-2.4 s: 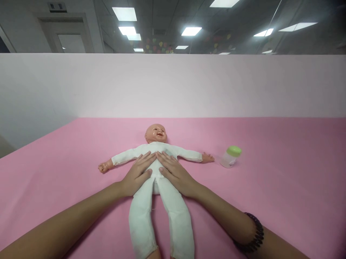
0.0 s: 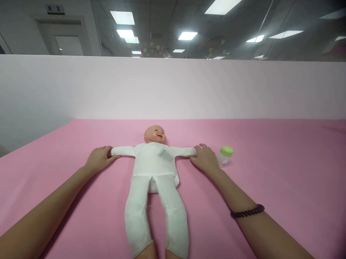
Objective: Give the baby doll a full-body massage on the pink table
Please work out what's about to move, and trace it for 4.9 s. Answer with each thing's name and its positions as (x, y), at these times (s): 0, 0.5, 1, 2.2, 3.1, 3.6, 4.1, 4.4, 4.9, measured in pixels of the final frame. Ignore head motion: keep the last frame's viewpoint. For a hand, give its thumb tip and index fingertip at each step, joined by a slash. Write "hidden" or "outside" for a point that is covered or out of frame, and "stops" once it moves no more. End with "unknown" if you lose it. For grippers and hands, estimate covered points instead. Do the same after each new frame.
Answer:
left hand: (119, 155)/(112, 155) (119, 148)/(104, 141) (117, 146)/(114, 149) (126, 149)/(126, 144) (120, 147)/(119, 144) (139, 165)/(143, 156) (113, 149)/(115, 147) (115, 145)/(115, 145) (138, 166)/(143, 158)
right hand: (194, 155)/(195, 152) (190, 147)/(200, 136) (199, 143)/(195, 142) (176, 150)/(173, 143) (187, 144)/(188, 137) (167, 165)/(160, 157) (200, 149)/(200, 148) (199, 145)/(199, 144) (166, 166)/(159, 159)

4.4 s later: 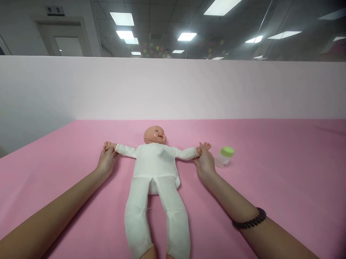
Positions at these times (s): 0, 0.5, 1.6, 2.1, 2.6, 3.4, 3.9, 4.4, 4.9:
left hand: (114, 146)/(115, 146) (139, 167)/(144, 159) (115, 144)/(115, 144) (139, 167)/(145, 158) (111, 151)/(111, 149) (140, 168)/(146, 160) (114, 146)/(115, 147) (116, 147)/(114, 146) (138, 162)/(140, 153)
right hand: (200, 146)/(200, 145) (166, 167)/(160, 160) (198, 141)/(199, 137) (166, 165)/(159, 159) (201, 148)/(203, 148) (167, 166)/(160, 160) (202, 143)/(201, 142) (198, 140)/(198, 137) (169, 162)/(164, 153)

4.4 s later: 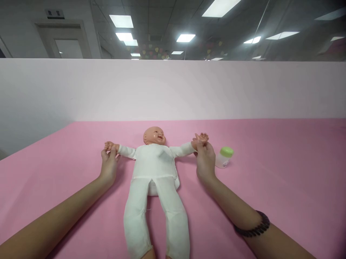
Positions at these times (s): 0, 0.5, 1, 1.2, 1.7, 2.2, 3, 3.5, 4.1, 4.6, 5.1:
left hand: (116, 148)/(114, 148) (138, 163)/(140, 154) (109, 151)/(113, 151) (111, 147)/(112, 148) (139, 169)/(145, 162) (110, 150)/(111, 149) (110, 151)/(111, 150) (107, 150)/(108, 151) stops
right hand: (197, 141)/(197, 138) (169, 163)/(163, 154) (202, 145)/(198, 143) (199, 142)/(200, 141) (165, 166)/(159, 159) (199, 149)/(200, 148) (199, 151)/(201, 149) (202, 150)/(202, 147) (203, 153)/(204, 150) stops

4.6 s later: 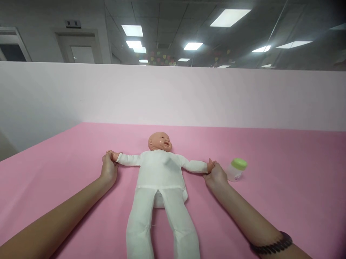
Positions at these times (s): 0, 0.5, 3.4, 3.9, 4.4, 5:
left hand: (112, 154)/(113, 157) (113, 153)/(114, 157) (113, 152)/(114, 154) (111, 152)/(114, 154) (115, 151)/(114, 153) (141, 138)/(137, 137)

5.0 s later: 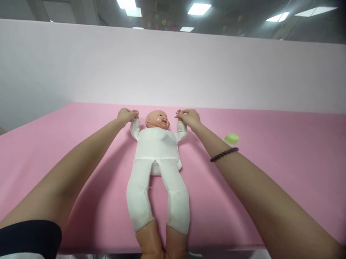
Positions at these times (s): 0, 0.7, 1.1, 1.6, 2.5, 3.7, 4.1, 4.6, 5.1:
left hand: (137, 116)/(133, 115) (137, 115)/(133, 115) (124, 148)/(119, 144) (124, 136)/(113, 130) (137, 114)/(135, 113) (138, 115)/(134, 112) (140, 121)/(139, 120) (125, 149)/(125, 149) (126, 137)/(122, 132)
right hand: (177, 116)/(178, 116) (177, 118)/(180, 117) (193, 150)/(199, 146) (196, 141)/(205, 136) (178, 118)/(185, 110) (177, 119)/(180, 118) (173, 123)/(176, 120) (192, 152)/(195, 146) (194, 142)/(202, 136)

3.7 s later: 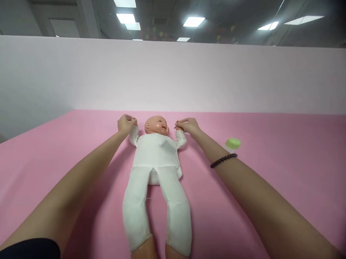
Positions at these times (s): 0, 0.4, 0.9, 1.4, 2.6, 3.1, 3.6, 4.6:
left hand: (136, 121)/(133, 119) (138, 127)/(137, 126) (122, 158)/(122, 157) (123, 145)/(119, 140) (106, 138)/(101, 133) (108, 160)/(105, 150) outside/(130, 252) (64, 247)/(68, 224)
right hand: (175, 125)/(179, 124) (172, 129)/(175, 126) (192, 160)/(194, 153) (193, 149)/(201, 142) (202, 138)/(206, 136) (198, 140)/(202, 139) (201, 141)/(204, 141) unknown

